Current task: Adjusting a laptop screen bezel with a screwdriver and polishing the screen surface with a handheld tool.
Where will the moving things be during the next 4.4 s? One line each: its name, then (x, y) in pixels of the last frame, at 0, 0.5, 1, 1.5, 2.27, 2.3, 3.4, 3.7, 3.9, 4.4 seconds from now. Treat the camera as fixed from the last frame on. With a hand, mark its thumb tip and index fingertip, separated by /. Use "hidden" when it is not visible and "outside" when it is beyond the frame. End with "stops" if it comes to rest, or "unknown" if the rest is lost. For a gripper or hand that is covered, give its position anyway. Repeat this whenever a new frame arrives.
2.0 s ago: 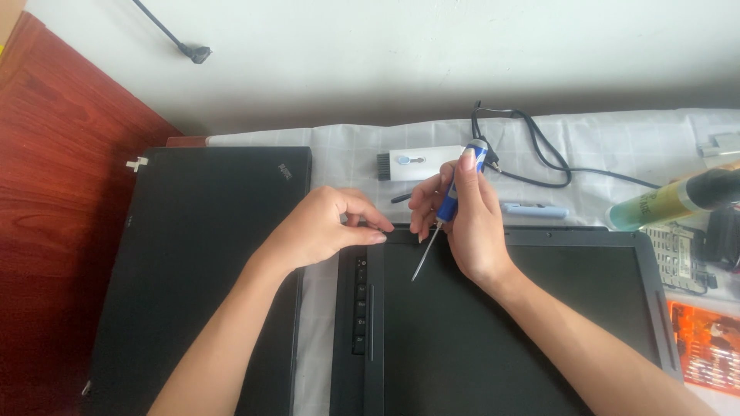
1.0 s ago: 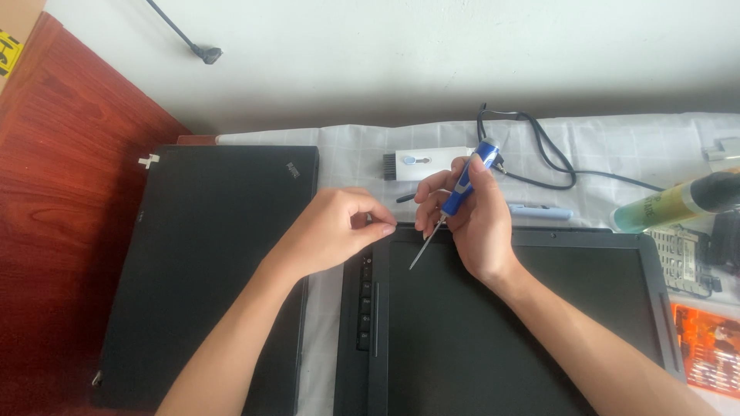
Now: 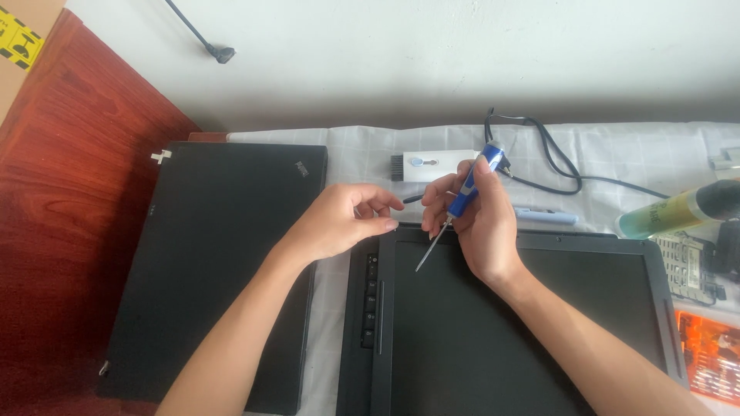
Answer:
blue and grey screwdriver: (462, 199) (462, 199) (463, 198) (463, 197) (451, 169) (450, 168) (424, 162) (412, 167) (389, 176) (387, 187)
left hand: (392, 223)/(398, 205) (392, 224)/(403, 203) (391, 227)/(408, 205) (392, 226)/(410, 211) (392, 230)/(404, 219) (392, 230)/(404, 218) (396, 219)/(392, 230) (397, 223)/(391, 231) (400, 222)/(395, 224) (406, 223)/(383, 227)
right hand: (488, 165)/(453, 178) (488, 165)/(452, 178) (489, 164)/(452, 179) (490, 163)/(453, 178) (493, 149)/(459, 137) (488, 150)/(456, 139) (404, 173)/(395, 158) (386, 174)/(381, 170) (364, 198)/(373, 177) (374, 182)/(359, 129)

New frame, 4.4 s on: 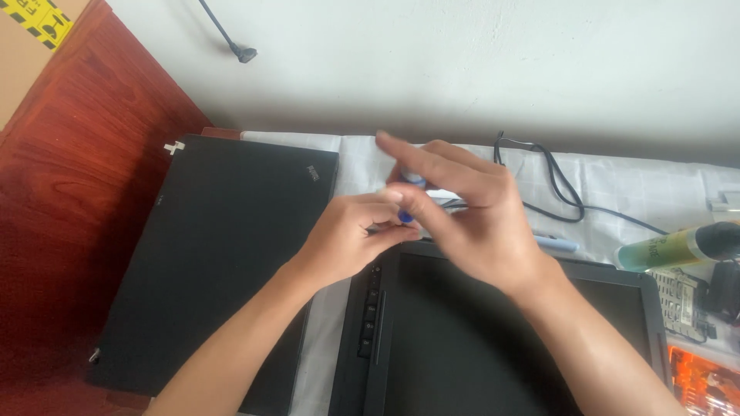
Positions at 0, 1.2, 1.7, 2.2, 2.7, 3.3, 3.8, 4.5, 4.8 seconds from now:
blue and grey screwdriver: (408, 199) (411, 203) (400, 203) (399, 215) (417, 202) (407, 202) (399, 203) stops
left hand: (416, 236)/(393, 238) (410, 233)/(418, 242) (408, 237)/(428, 210) (412, 232)/(381, 252) (406, 226)/(389, 240) (411, 228)/(404, 236) (404, 232)/(414, 213) (407, 222)/(421, 210) (410, 221)/(411, 198)
right hand: (396, 193)/(387, 142) (411, 200)/(375, 171) (396, 205)/(382, 170) (402, 234)/(387, 197) (420, 200)/(373, 166) (392, 217)/(373, 175) (408, 218)/(381, 170) (397, 200)/(383, 171) (400, 197)/(381, 144)

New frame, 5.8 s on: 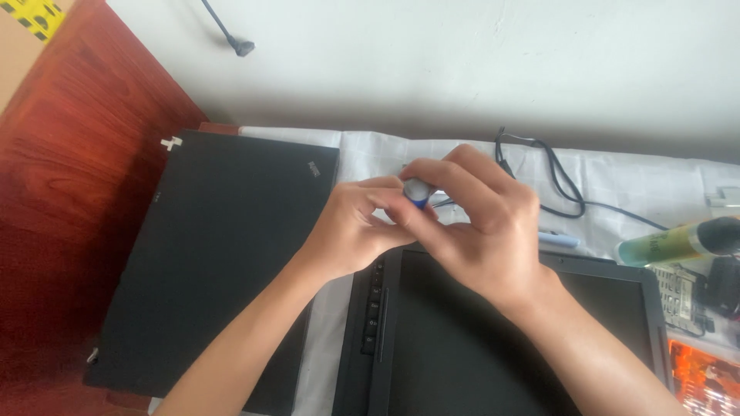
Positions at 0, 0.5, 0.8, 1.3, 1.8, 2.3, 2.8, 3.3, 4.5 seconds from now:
blue and grey screwdriver: (417, 198) (421, 227) (610, 226) (725, 404) (657, 312) (715, 344) outside outside (716, 381)
Dell laptop screen panel: (520, 358) (520, 358) (520, 358) (509, 369) (483, 314) (474, 302) (480, 298) (505, 305) (518, 306)
left hand: (426, 225)/(419, 230) (430, 247)/(425, 241) (416, 247)/(423, 220) (417, 292)/(383, 250) (375, 240)/(347, 215) (488, 202)/(463, 195) (484, 197)/(464, 191) (484, 241)/(484, 208) (486, 242)/(486, 208)
right hand: (387, 194)/(408, 176) (369, 253)/(382, 235) (560, 215)/(541, 250) (703, 344)/(690, 401) (633, 263)/(626, 305) (707, 280)/(670, 330) outside (706, 372)/outside (703, 380)/(704, 399)

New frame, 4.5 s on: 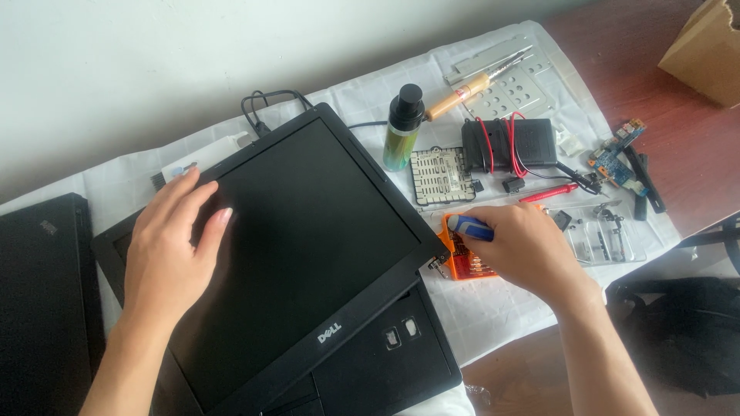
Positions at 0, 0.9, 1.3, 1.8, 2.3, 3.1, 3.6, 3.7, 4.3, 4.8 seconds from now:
blue and grey screwdriver: (475, 230) (475, 230) (498, 225) (374, 334) (247, 409) outside outside outside outside outside
Dell laptop screen panel: (277, 257) (277, 257) (275, 258) (247, 268) (204, 340) (185, 359) (187, 371) (178, 390) stops
left hand: (224, 214)/(214, 182) (224, 213)/(216, 183) (223, 214)/(215, 184) (199, 323)/(206, 291) outside/(177, 377) outside/(169, 398) outside outside outside outside
right hand: (467, 235)/(474, 249) (453, 237)/(463, 248) (464, 233)/(480, 253) (355, 352)/(349, 350) outside (251, 414)/outside outside outside outside outside

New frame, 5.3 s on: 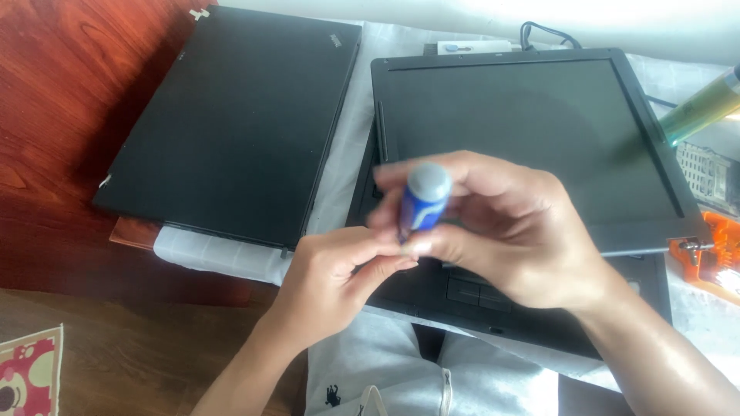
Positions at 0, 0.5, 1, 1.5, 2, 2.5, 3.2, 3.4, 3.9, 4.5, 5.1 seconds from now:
blue and grey screwdriver: (422, 205) (425, 209) (438, 196) (434, 210) (430, 227) (404, 252) (412, 243) (413, 246) (413, 223) (413, 195) (411, 192)
left hand: (406, 262)/(413, 256) (410, 262)/(414, 255) (388, 252)/(417, 171) (470, 226)/(512, 222) (539, 239)/(527, 266) (489, 227)/(479, 281) (498, 237)/(521, 285) (454, 158)/(494, 162) (554, 181)/(571, 225) (484, 150)/(497, 151) (414, 164)/(438, 171)
right hand: (414, 255)/(388, 181) (429, 242)/(392, 197) (386, 245)/(425, 219) (415, 253)/(404, 225) (408, 261)/(416, 227) (432, 254)/(419, 254) (396, 258)/(386, 246) (392, 256)/(404, 254) (423, 226)/(416, 222) (389, 223)/(401, 210) (378, 235)/(400, 210)

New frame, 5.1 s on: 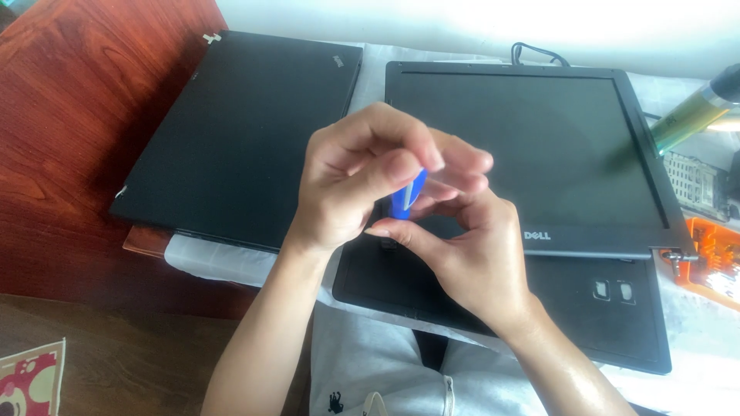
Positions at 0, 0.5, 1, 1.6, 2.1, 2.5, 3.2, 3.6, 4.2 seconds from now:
blue and grey screwdriver: (408, 191) (409, 194) (733, 126) (696, 137) (645, 139) (623, 200) (548, 157) (531, 155) (328, 140)
Dell laptop screen panel: (521, 155) (521, 155) (530, 158) (512, 159) (508, 166) (502, 222) (506, 232) (514, 225) (514, 225)
left hand: (410, 162)/(431, 169) (388, 155)/(407, 177) (438, 185)/(399, 137) (416, 177)/(376, 109) (389, 140)/(368, 123) (381, 192)/(367, 152) (502, 140)/(500, 121) (522, 160)/(533, 137) (324, 159)/(308, 149)
right hand: (378, 233)/(399, 211) (383, 231)/(394, 217) (718, 175)/(710, 157) (641, 159)/(665, 173) (613, 146)/(634, 171) (608, 213)/(643, 233) (543, 168)/(551, 146) (529, 168)/(538, 149) (706, 83)/(700, 65)

